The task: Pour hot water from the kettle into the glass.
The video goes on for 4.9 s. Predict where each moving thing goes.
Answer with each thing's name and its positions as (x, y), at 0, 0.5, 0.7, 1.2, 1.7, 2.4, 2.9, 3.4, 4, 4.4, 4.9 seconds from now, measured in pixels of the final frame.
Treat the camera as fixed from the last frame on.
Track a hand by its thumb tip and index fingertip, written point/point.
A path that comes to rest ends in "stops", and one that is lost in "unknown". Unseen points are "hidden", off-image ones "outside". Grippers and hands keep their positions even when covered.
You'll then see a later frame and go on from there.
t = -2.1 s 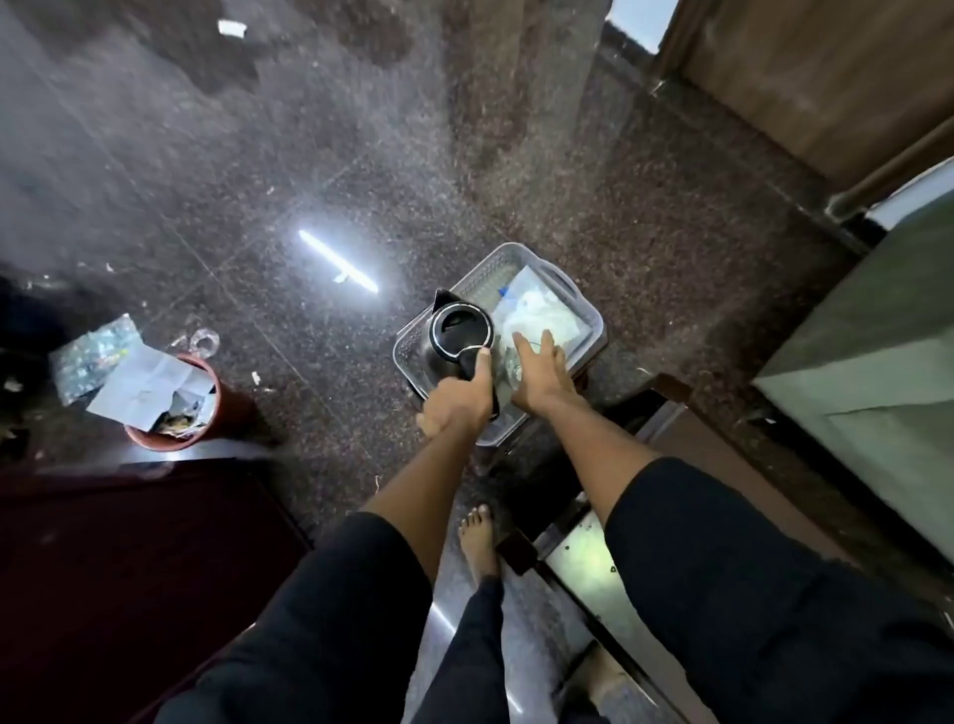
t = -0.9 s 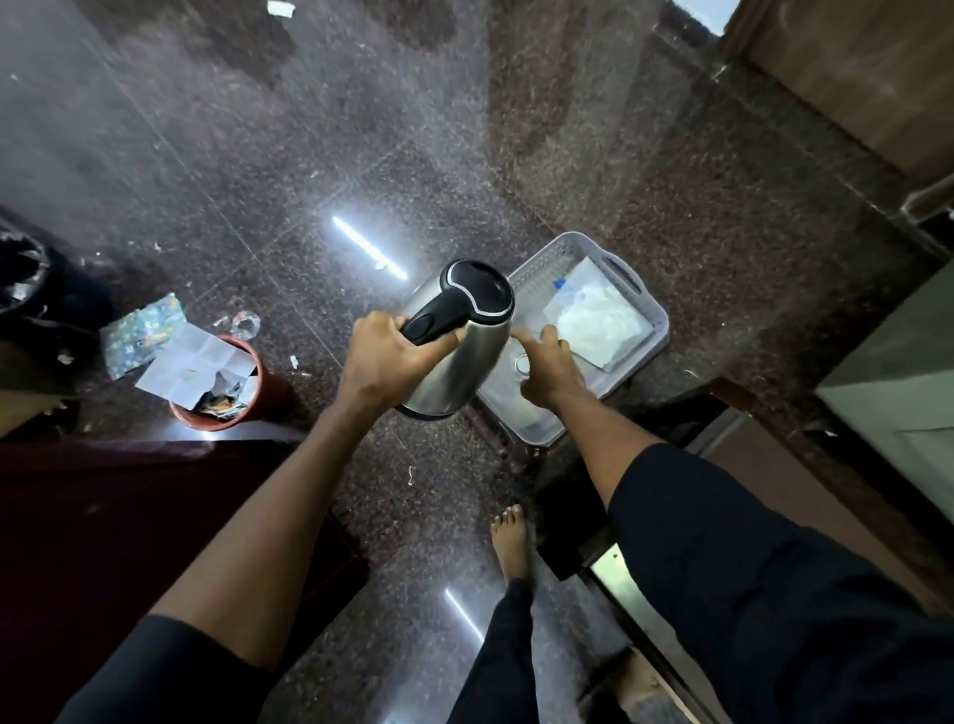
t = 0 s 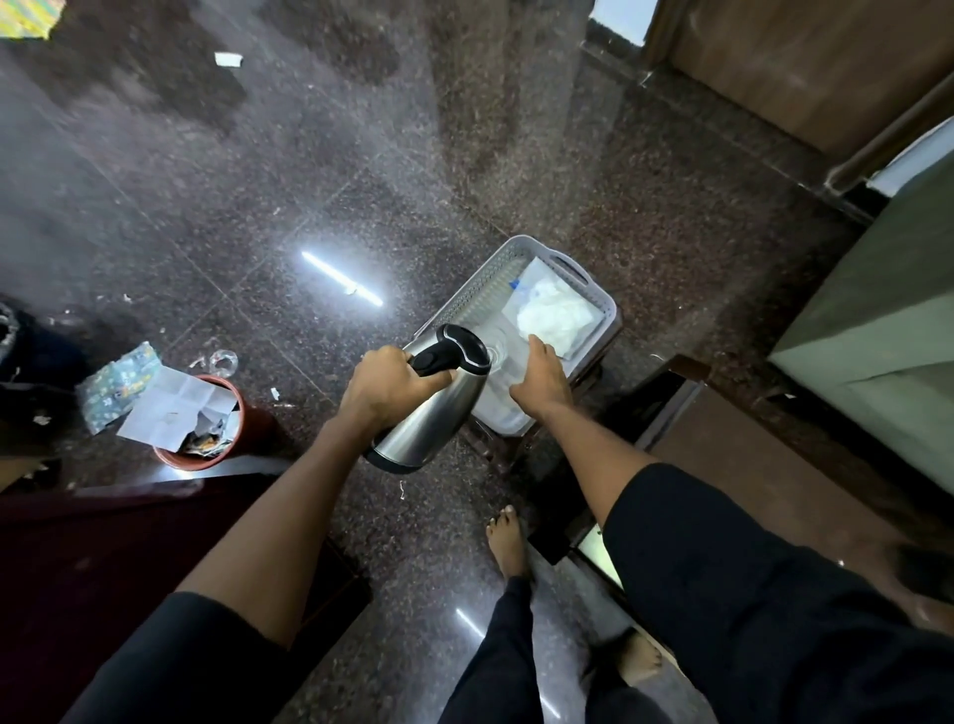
left hand: (453, 376)/(404, 395) (464, 364)/(418, 379) (463, 360)/(420, 371) (457, 356)/(414, 365) (458, 358)/(413, 366) (457, 357)/(412, 358) (454, 354)/(410, 357) (453, 355)/(410, 353) (453, 350)/(412, 353) (452, 353)/(411, 354) (434, 389)/(392, 404)
right hand: (515, 388)/(534, 336) (526, 379)/(527, 340) (527, 378)/(530, 341) (532, 370)/(535, 332) (532, 369)/(533, 334) (532, 367)/(534, 332) (530, 366)/(531, 330) (524, 364)/(525, 332) (524, 364)/(523, 328) (513, 362)/(514, 325) (512, 371)/(511, 341)

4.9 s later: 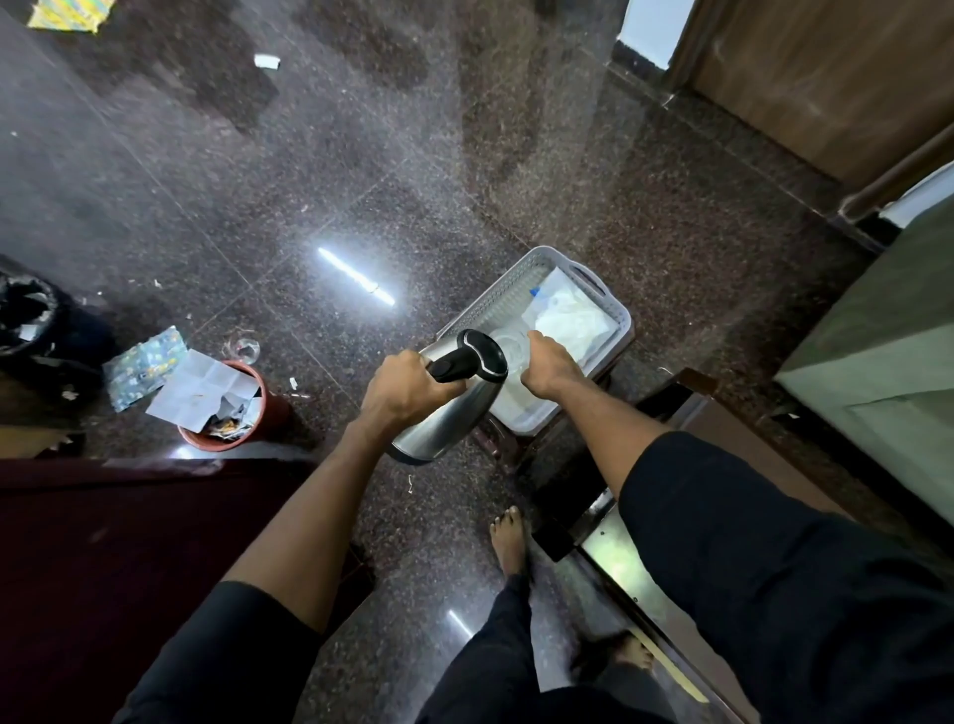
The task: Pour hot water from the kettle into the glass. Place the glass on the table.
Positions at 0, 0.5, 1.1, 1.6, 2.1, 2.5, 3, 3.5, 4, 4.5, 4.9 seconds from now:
steel kettle with black lid and handle: (452, 394) (467, 361) (477, 319) (504, 323) (499, 331) (499, 336) (485, 336) stops
clear drinking glass: (514, 351) (522, 350) (542, 346) (559, 342) (562, 342) (565, 350) (596, 358) (788, 470) (951, 590) (874, 568) (865, 557)
left hand: (463, 384)/(424, 395) (464, 356)/(410, 376) (478, 323)/(434, 355) (509, 327)/(478, 357) (514, 354)/(505, 367) (523, 352)/(477, 360) (578, 371)/(581, 329) (799, 466)/(811, 445) (926, 561)/(935, 556) (852, 556)/(867, 548) (858, 558)/(880, 551)
right hand: (533, 373)/(533, 345) (515, 369)/(523, 331) (514, 369)/(507, 337) (547, 366)/(565, 331) (557, 369)/(566, 327) (557, 376)/(569, 332) (593, 374)/(604, 343) (786, 501)/(820, 457) (953, 622)/outside (875, 600)/(898, 563) (858, 581)/(890, 549)

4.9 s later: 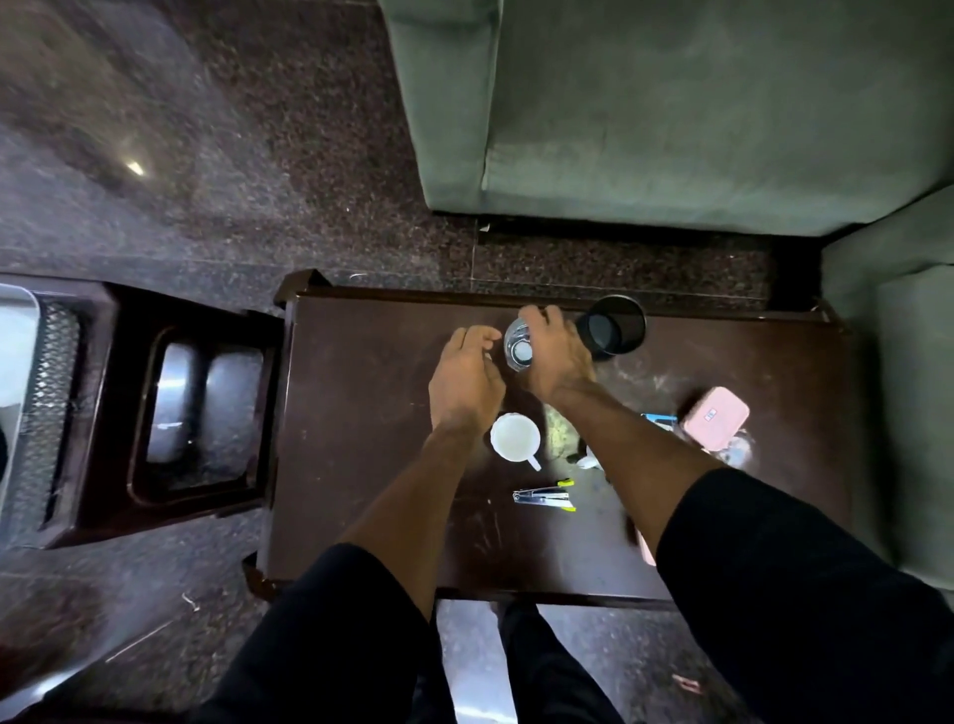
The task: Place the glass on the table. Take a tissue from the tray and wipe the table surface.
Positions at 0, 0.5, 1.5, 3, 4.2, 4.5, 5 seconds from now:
clear drinking glass: (522, 345) (541, 337) stops
clear zip bag of tissues with blue seal: (12, 351) (12, 351) (12, 351) outside (266, 325) (285, 347) (306, 352)
left hand: (478, 367)/(496, 340) (508, 396)/(522, 386) outside outside (161, 376)/(188, 364) (172, 409)/(194, 345) (108, 383)/(169, 322)
right hand: (518, 380)/(524, 322) (559, 423)/(576, 365) outside outside (165, 404)/(97, 360) (186, 427)/(122, 397) (279, 422)/(294, 389)

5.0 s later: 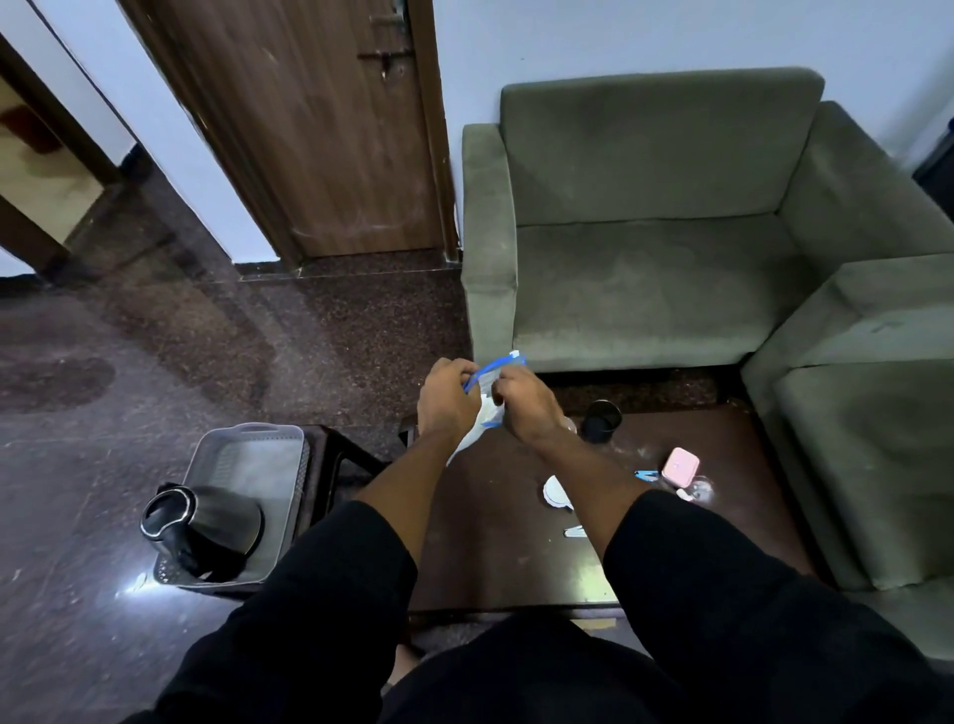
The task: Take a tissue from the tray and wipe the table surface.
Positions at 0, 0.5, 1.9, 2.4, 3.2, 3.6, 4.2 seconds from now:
clear zip bag of tissues with blue seal: (486, 402) (499, 402) (467, 427) (459, 419) (452, 407) (451, 420) (444, 416)
crumpled white tissue: hidden hidden hidden hidden (496, 401) (487, 397) (504, 374)
left hand: (470, 390)/(480, 377) (488, 379)/(496, 368) (454, 408)/(464, 395) (448, 395)/(455, 388) (430, 398)/(437, 390) (448, 419)/(448, 397) (436, 396)/(435, 379)
right hand: (502, 399)/(500, 396) (508, 385)/(510, 384) (498, 417)/(480, 399) (488, 425)/(474, 402) (509, 405)/(496, 399) (496, 390)/(479, 394) (485, 408)/(490, 386)

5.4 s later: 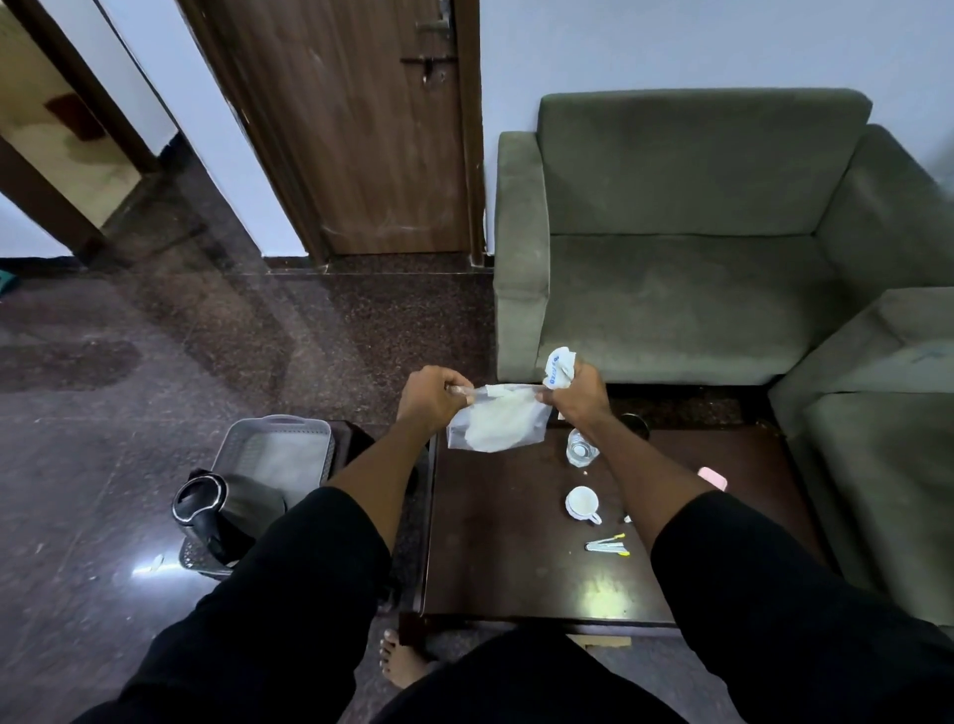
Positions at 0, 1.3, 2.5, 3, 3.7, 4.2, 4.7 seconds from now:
clear zip bag of tissues with blue seal: (498, 418) (596, 459) (606, 458) (603, 458) (507, 465) (500, 452) (502, 455)
crumpled white tissue: (559, 369) (643, 436) (622, 445) (630, 438) stops
left hand: (463, 397)/(470, 396) (598, 403)/(591, 420) (609, 411)/(597, 422) (604, 410)/(591, 422) (487, 455)/(473, 443) (480, 462)/(477, 437) (499, 472)/(493, 444)
right hand: (541, 397)/(553, 379) (663, 421)/(647, 436) (634, 441)/(628, 438) (649, 425)/(640, 422) (528, 449)/(518, 436) (523, 469)/(511, 436) (509, 467)/(515, 445)

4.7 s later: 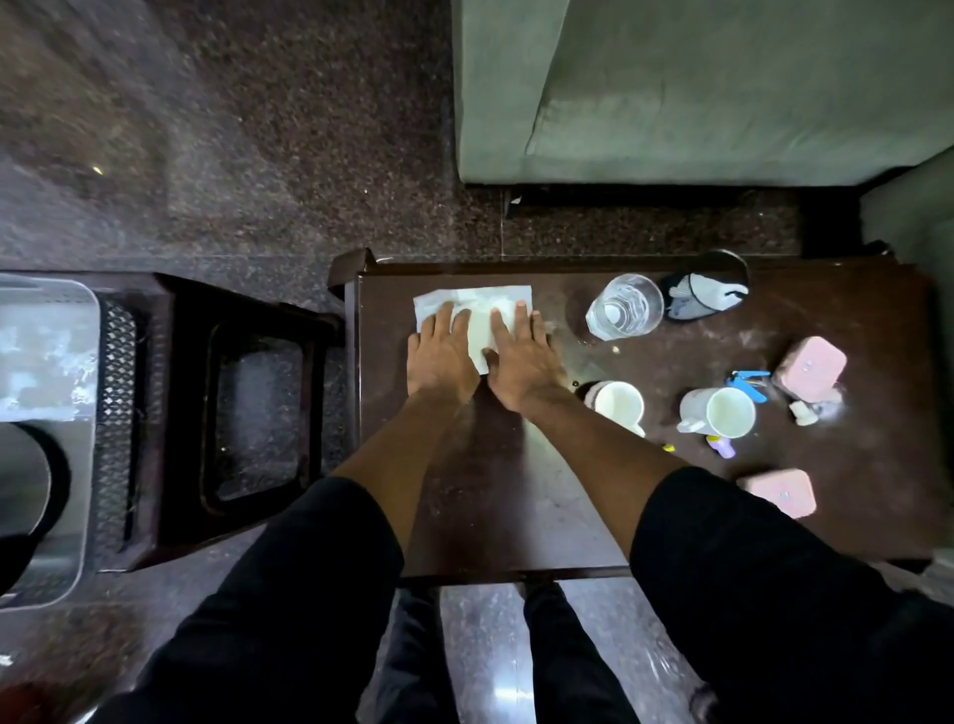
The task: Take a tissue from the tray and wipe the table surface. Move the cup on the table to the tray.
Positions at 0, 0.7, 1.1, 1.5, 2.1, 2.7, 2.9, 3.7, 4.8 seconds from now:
white cup with handle: (617, 405) (617, 405) (630, 407) (626, 405) (602, 398) (540, 409) (445, 408) outside outside
white cup with handle: (720, 412) (720, 412) (699, 406) (671, 398) (646, 401) (595, 416) (518, 407) outside outside
left hand: (471, 357)/(460, 307) (626, 429)/(610, 391) (642, 437)/(631, 386) (620, 419)/(638, 396) (618, 429)/(605, 443) (554, 450)/(562, 458) (463, 453)/(465, 452) outside outside
right hand: (490, 350)/(500, 309) (659, 435)/(671, 398) (704, 448)/(699, 391) (681, 433)/(691, 376) (667, 435)/(669, 440) (612, 460)/(613, 487) (538, 462)/(533, 498) outside outside

